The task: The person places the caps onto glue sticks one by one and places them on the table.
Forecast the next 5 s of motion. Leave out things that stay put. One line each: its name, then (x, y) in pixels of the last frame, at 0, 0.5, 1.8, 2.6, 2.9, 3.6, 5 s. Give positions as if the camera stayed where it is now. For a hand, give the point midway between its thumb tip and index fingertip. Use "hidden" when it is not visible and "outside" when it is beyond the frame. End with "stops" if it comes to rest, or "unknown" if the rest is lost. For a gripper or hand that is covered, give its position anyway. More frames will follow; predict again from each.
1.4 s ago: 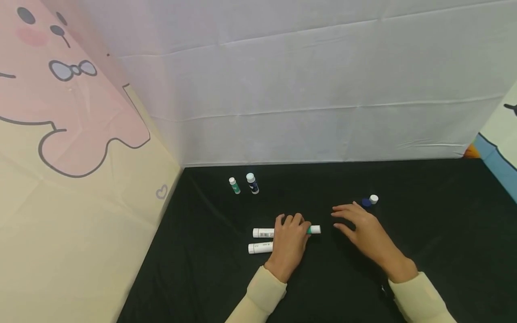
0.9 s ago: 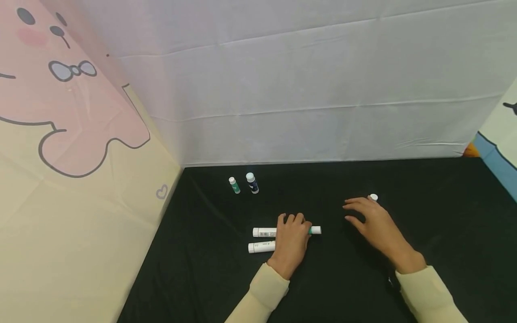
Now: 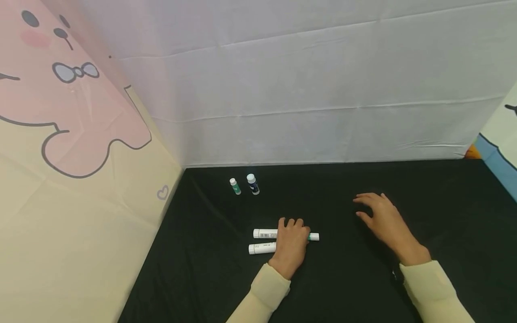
left hand: (307, 237) (308, 235) (251, 191) (249, 189) (249, 185) (251, 183) (257, 183)

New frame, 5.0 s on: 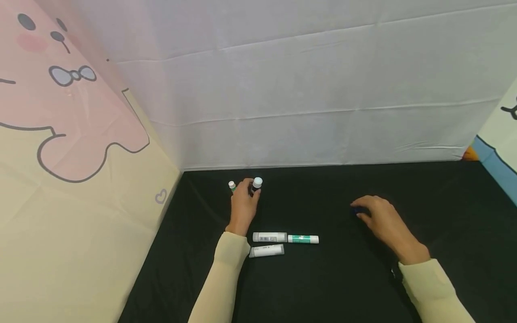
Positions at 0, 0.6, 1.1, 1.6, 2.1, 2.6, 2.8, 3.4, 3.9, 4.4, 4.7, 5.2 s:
dark blue glue stick: (255, 187) (263, 194) (272, 202) (283, 208) (291, 215) (296, 217) (298, 218) (302, 220) (306, 224) (306, 225) (307, 228) (305, 232)
dark blue cap: (358, 209) (349, 210) (341, 210) (332, 211) (321, 213) (317, 216) (316, 218) (314, 221) (315, 224) (315, 225) (315, 227) (313, 231)
left hand: (256, 186) (265, 195) (274, 202) (284, 209) (292, 215) (297, 216) (299, 217) (303, 219) (309, 224) (308, 224) (309, 226) (305, 231)
right hand: (354, 211) (346, 211) (339, 211) (332, 214) (325, 217) (322, 219) (320, 221) (319, 224) (317, 226) (318, 229) (317, 231) (312, 236)

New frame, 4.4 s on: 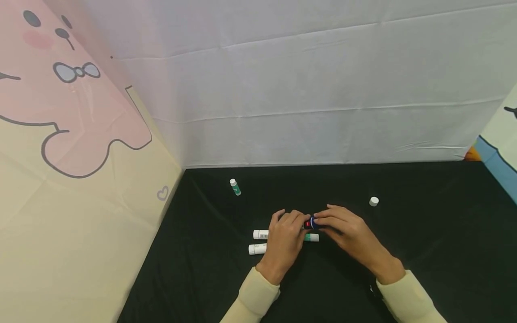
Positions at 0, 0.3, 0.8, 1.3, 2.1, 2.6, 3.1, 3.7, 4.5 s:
dark blue glue stick: (306, 223) (307, 226) (306, 230) (303, 234) (290, 257) (279, 261) (275, 263) (273, 263) (268, 264)
dark blue cap: (315, 223) (315, 225) (313, 229) (312, 234) (300, 256) (288, 260) (284, 261) stops
left hand: (309, 222) (309, 225) (305, 229) (304, 233) (288, 257) (277, 263) (273, 264) (269, 265) (256, 236)
right hand: (318, 227) (317, 229) (312, 234) (313, 237) (323, 228) (344, 211) (356, 202) (368, 200) (370, 202)

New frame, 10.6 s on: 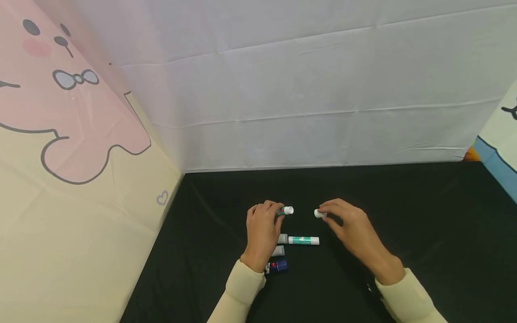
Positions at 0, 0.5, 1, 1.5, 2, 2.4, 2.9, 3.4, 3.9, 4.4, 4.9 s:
small white cap: (319, 214) (315, 216) (311, 220) (310, 223) (312, 226) (313, 227) (313, 230) (309, 227) (309, 223) (304, 226) (284, 222)
green and white glue stick: (282, 212) (293, 218) (297, 221) (301, 224) (304, 228) (306, 229) (307, 231) (304, 228) (304, 226) (300, 226) (277, 224)
left hand: (284, 212) (295, 218) (299, 221) (303, 224) (305, 226) (304, 227) (306, 227) (303, 226) (305, 223) (301, 225) (278, 222)
right hand: (321, 216) (317, 220) (314, 224) (314, 227) (313, 229) (313, 230) (314, 232) (310, 230) (308, 226) (307, 229) (305, 233)

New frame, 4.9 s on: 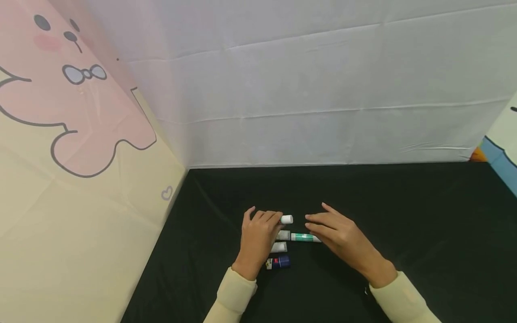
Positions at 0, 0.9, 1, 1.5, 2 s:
small white cap: (288, 219) (238, 221) (238, 222) (240, 230) (246, 236)
green and white glue stick: (280, 221) (230, 223) (230, 224) (231, 231) (236, 235)
left hand: (282, 219) (233, 223) (233, 224) (236, 233) (240, 237)
right hand: (308, 230) (306, 230) (308, 230) (316, 229) (320, 229)

